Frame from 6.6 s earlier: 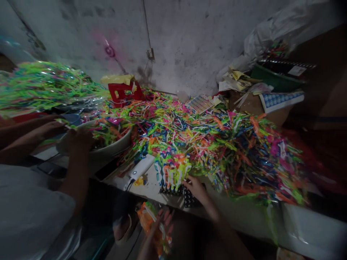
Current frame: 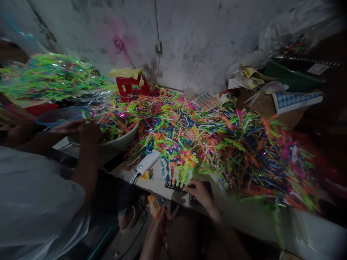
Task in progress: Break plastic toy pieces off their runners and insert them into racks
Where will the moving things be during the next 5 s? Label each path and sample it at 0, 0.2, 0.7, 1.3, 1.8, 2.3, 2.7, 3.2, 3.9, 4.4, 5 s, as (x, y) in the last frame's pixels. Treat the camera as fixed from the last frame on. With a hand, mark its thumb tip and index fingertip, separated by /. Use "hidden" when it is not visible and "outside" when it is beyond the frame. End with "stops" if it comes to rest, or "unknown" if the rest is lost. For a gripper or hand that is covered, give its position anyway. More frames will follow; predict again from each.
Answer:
black perforated rack: (200, 193) (200, 193) (200, 193) (200, 193) (200, 190) (205, 192) (207, 195) stops
orange and white toy piece: hidden hidden hidden (183, 198) (215, 178) (212, 173) (205, 173) (201, 172) stops
right hand: (183, 188)/(187, 190) (183, 188)/(188, 189) (184, 186)/(187, 187) (188, 229)/(187, 225) (208, 183)/(206, 184) (205, 180)/(203, 183) (202, 181)/(201, 183) (197, 181)/(200, 183) (226, 181)/(237, 173) (225, 183)/(233, 172) (226, 180)/(234, 167)

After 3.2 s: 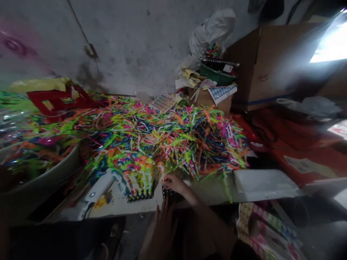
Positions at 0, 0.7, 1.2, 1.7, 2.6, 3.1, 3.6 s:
right hand: (159, 183)/(163, 184) (183, 172)/(192, 162) (186, 174)/(190, 161) (187, 170)/(190, 157) (194, 166)/(192, 163) (208, 172)/(202, 166) (220, 170)/(211, 162)

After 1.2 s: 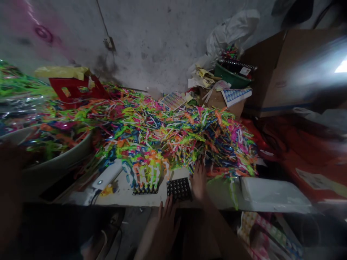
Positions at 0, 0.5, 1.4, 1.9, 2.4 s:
right hand: (192, 174)/(198, 162) (193, 171)/(198, 158) (201, 167)/(199, 164) (216, 175)/(209, 168) (228, 174)/(220, 165)

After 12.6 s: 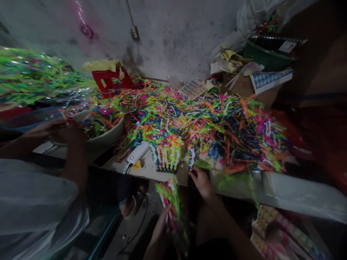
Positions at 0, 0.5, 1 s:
right hand: (190, 172)/(190, 170) (190, 171)/(190, 167) (181, 204)/(181, 202)

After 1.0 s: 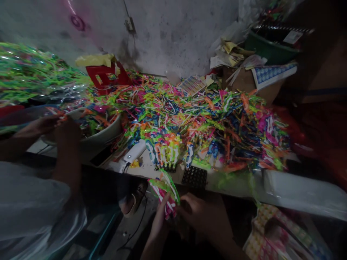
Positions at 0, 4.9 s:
right hand: (179, 205)/(180, 203) (201, 181)/(201, 178)

